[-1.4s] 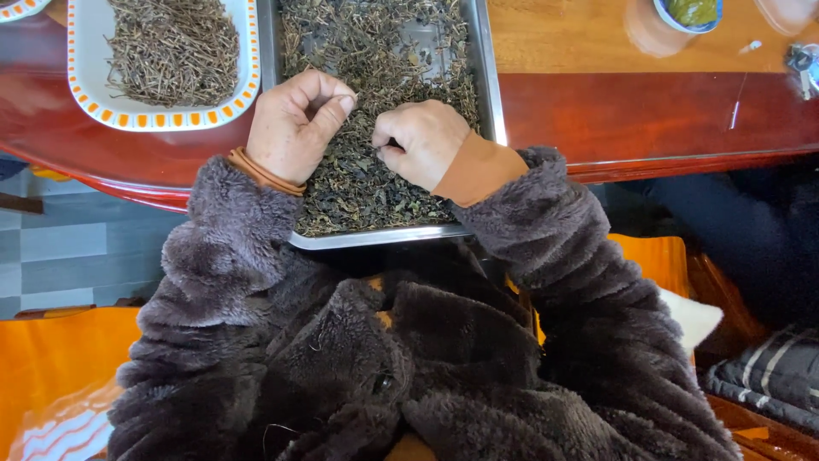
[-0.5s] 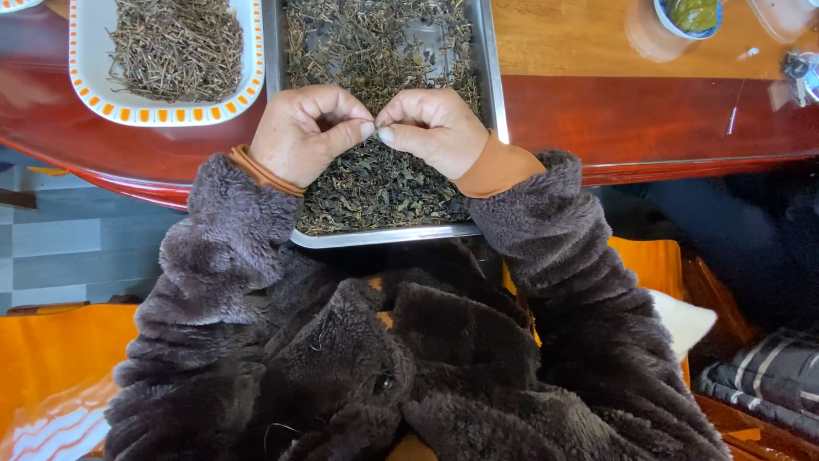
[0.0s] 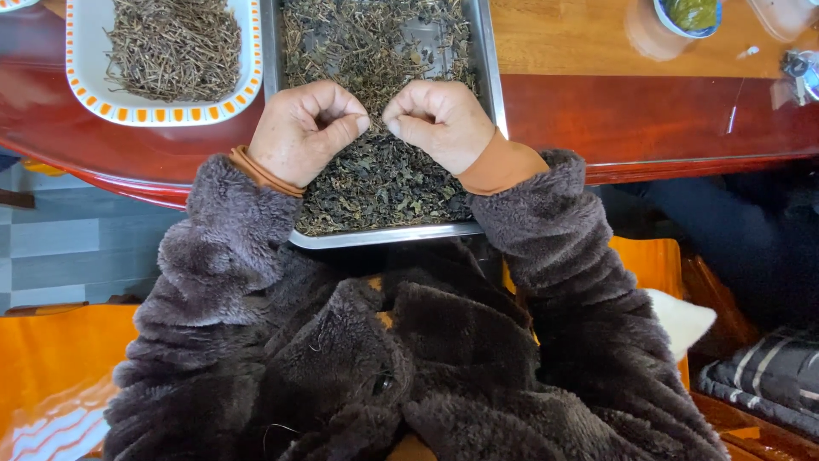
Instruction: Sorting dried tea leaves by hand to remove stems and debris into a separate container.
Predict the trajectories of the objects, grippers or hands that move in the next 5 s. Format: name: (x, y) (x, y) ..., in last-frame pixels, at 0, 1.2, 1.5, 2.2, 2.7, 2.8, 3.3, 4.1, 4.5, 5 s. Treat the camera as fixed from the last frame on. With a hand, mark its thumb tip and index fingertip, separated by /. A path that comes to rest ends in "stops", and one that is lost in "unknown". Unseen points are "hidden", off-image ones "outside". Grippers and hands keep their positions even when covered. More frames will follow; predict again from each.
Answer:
thin dried tea stem: (375, 122) (347, 97) hidden hidden hidden hidden hidden hidden hidden hidden
left hand: (370, 119)/(364, 122) (339, 92)/(335, 87) (316, 86)/(330, 70) (298, 58)/(325, 56) (302, 63)/(322, 62) (299, 59)/(320, 60) (349, 94)/(349, 97) (380, 113)/(376, 121) (377, 130)/(377, 128) (374, 121)/(373, 125)
right hand: (390, 122)/(387, 125) (383, 117)/(391, 126) (392, 100)/(385, 116) (372, 127)/(368, 109) (380, 130)/(383, 116) (394, 123)/(390, 112) (382, 125)/(375, 126) (403, 89)/(401, 104) (396, 94)/(396, 108) (401, 92)/(402, 105)

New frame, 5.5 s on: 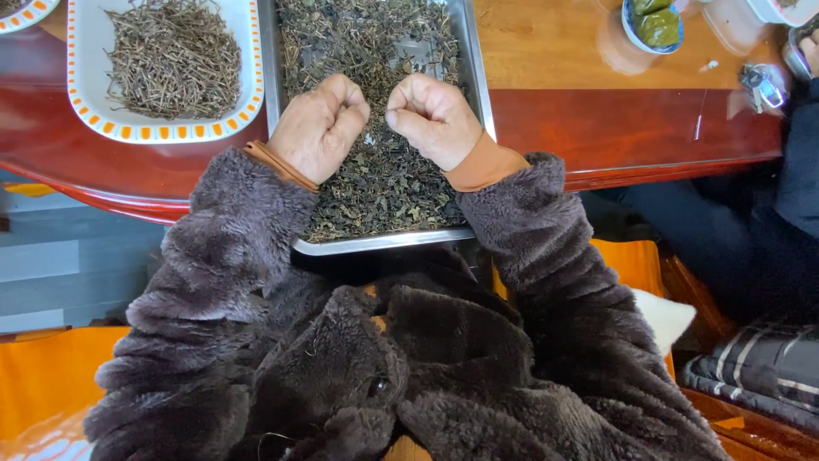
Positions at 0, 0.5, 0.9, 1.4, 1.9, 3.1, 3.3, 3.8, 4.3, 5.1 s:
left hand: (360, 106)/(361, 115) (357, 97)/(360, 119) (363, 96)/(362, 124) (366, 105)/(365, 130) (372, 123)/(371, 129) (344, 99)/(366, 105) (342, 98)/(367, 98) outside/(164, 9) (309, 97)/(299, 131) (383, 131)/(380, 126)
right hand: (388, 112)/(392, 118) (381, 105)/(374, 120) (377, 113)/(375, 128) (375, 109)/(374, 120) (375, 104)/(375, 110) (431, 40)/(363, 40) (413, 114)/(355, 63) (464, 119)/(424, 116) (449, 164)/(436, 150) (454, 168)/(441, 159)

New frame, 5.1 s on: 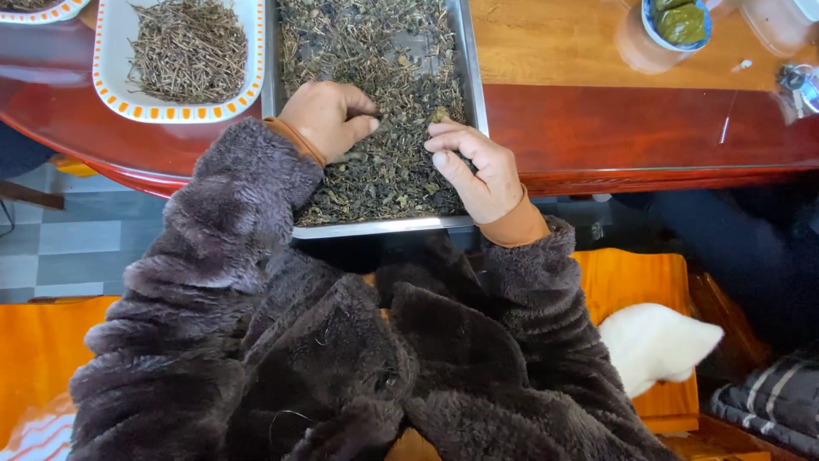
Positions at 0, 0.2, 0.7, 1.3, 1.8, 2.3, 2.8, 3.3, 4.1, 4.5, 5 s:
small bunch of dried tea stems: hidden hidden hidden hidden hidden hidden hidden (337, 105) (328, 115) (323, 120) hidden
left hand: (378, 119)/(377, 115) (382, 104)/(400, 104) (350, 103)/(363, 96) (357, 107)/(365, 98) (352, 102)/(360, 92) (371, 121)/(371, 109) (342, 98)/(336, 106) (337, 85)/(335, 88) (366, 113)/(376, 104) (335, 89)/(336, 93) (371, 135)/(373, 137)
right hand: (438, 155)/(428, 146) (447, 145)/(429, 143) (430, 96)/(427, 108) (410, 67)/(411, 73) (392, 97)/(395, 105) (378, 116)/(385, 123) (387, 131)/(390, 138) (382, 131)/(384, 137) (371, 118)/(382, 123) (382, 150)/(400, 144) (383, 157)/(395, 149)

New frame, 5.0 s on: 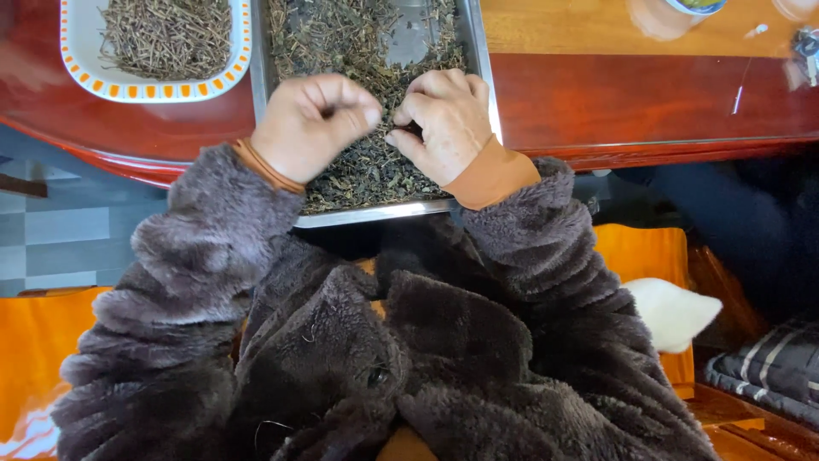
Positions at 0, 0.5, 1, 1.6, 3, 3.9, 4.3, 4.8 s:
small bunch of dried tea stems: hidden hidden hidden hidden hidden (327, 104) (315, 118) (327, 124)
left hand: (380, 113)/(381, 116) (374, 134)/(361, 139) (365, 118)/(357, 126) (367, 125)/(363, 131) (367, 107)/(365, 108) (326, 80)/(323, 89) (327, 80)/(333, 76) (382, 136)/(376, 115)
right hand: (390, 136)/(402, 127) (405, 124)/(407, 133) (411, 94)/(410, 108) (377, 141)/(375, 114) (397, 108)/(393, 116) (388, 131)/(383, 124) (395, 110)/(394, 117) (391, 108)/(388, 107)

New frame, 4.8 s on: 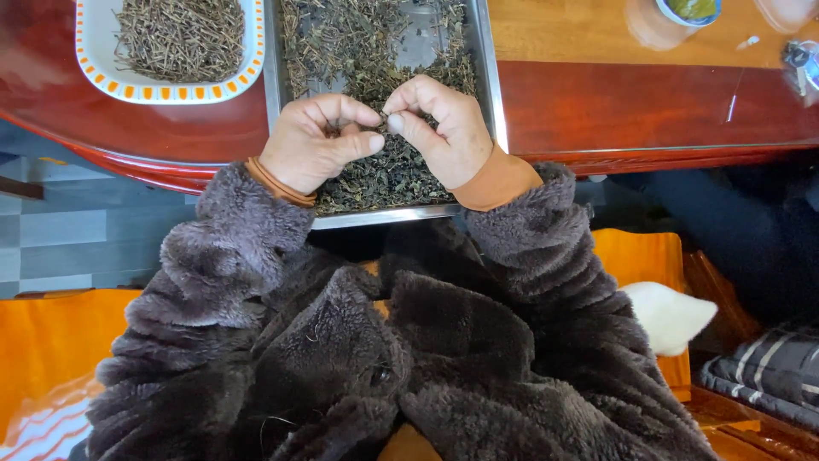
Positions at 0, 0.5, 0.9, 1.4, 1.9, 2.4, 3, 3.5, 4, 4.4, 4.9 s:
left hand: (383, 141)/(377, 121) (376, 125)/(373, 127) (372, 127)/(370, 135) (375, 117)/(370, 124) (359, 102)/(356, 121) (346, 102)/(344, 108) (367, 119)/(372, 113) (378, 122)/(376, 128) (387, 130)/(379, 128) (370, 112)/(377, 130) (376, 123)/(377, 123)
right hand: (392, 115)/(390, 114) (378, 131)/(379, 126) (377, 135)/(379, 127) (381, 123)/(386, 111) (401, 103)/(405, 92) (411, 124)/(401, 120) (405, 107)/(403, 116) (387, 119)/(388, 131) (388, 116)/(387, 124) (392, 111)/(389, 123) (391, 112)/(383, 113)

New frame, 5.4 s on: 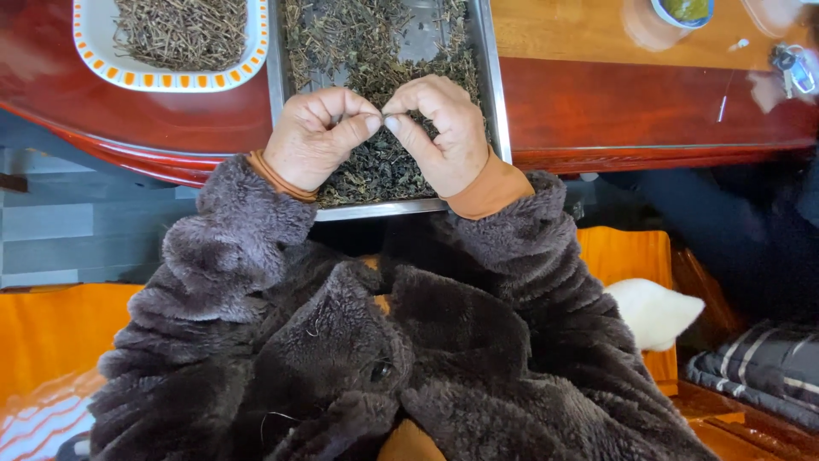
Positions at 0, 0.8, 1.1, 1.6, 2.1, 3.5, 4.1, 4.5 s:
left hand: (379, 120)/(377, 123) outside (318, 46)/(320, 55) (322, 92)/(312, 83) (337, 108)/(342, 102) (367, 107)/(383, 89) (384, 121)/(384, 119) (382, 118)/(383, 124)
right hand: (389, 114)/(387, 114) (441, 121)/(440, 122) (446, 123)/(444, 124) (449, 132)/(448, 135) (443, 139)/(446, 142) (406, 113)/(398, 119) (395, 123)/(394, 123) (393, 127)/(404, 140)

